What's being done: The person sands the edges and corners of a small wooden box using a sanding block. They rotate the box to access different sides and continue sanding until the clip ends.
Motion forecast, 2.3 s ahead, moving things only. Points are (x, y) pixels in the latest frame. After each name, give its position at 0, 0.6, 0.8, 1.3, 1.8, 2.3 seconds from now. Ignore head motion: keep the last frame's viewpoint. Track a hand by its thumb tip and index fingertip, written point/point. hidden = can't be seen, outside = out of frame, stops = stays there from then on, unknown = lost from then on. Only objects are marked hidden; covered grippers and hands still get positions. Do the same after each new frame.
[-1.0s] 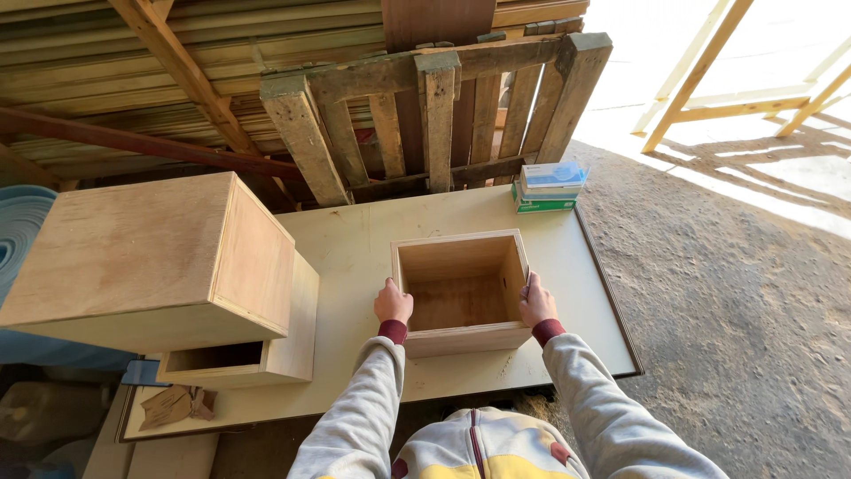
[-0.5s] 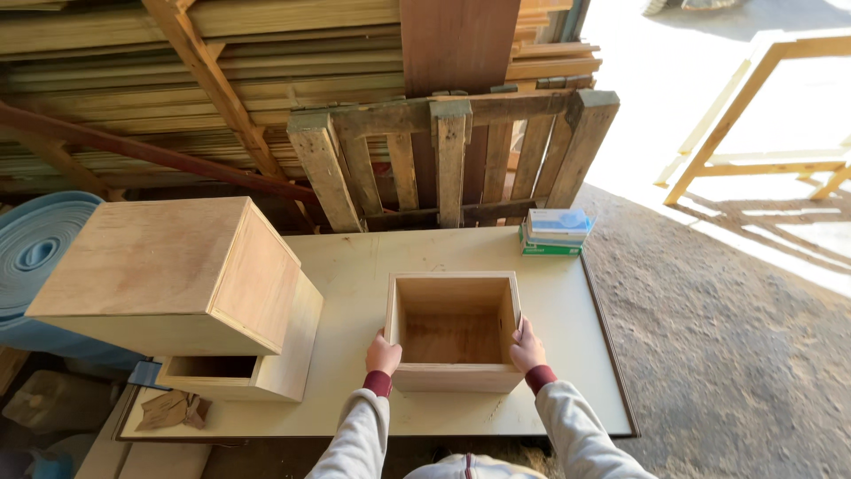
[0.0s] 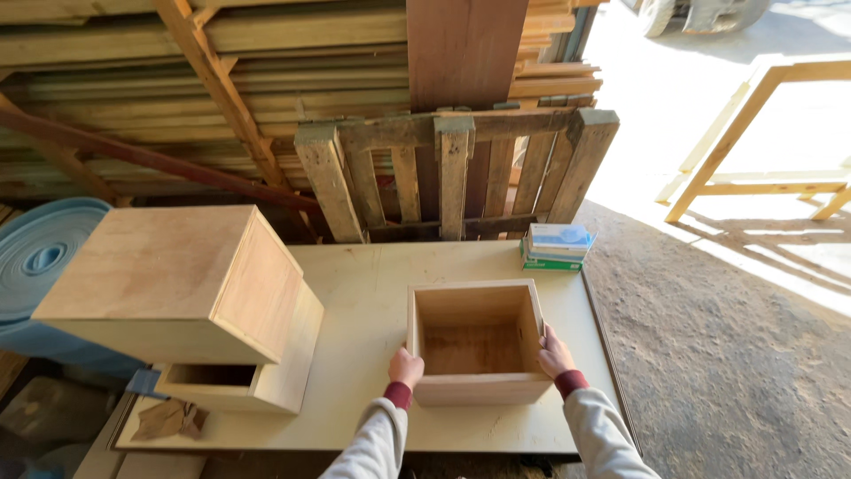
small open plywood box: (477, 342) (472, 355) (457, 361) (419, 360) (423, 361) (433, 364)
small brown sanding pad: (543, 334) (497, 337) (508, 342) (477, 348) (477, 352) (467, 374)
left hand: (416, 356)/(409, 350) (404, 372)/(398, 369) (388, 383)/(379, 388) (396, 357)/(381, 342) (393, 353)/(372, 339) (394, 358)/(378, 348)
right hand: (540, 343)/(536, 319) (492, 341)/(497, 320) (506, 347)/(511, 325) (474, 361)/(483, 334) (473, 369)/(481, 337) (455, 391)/(466, 359)

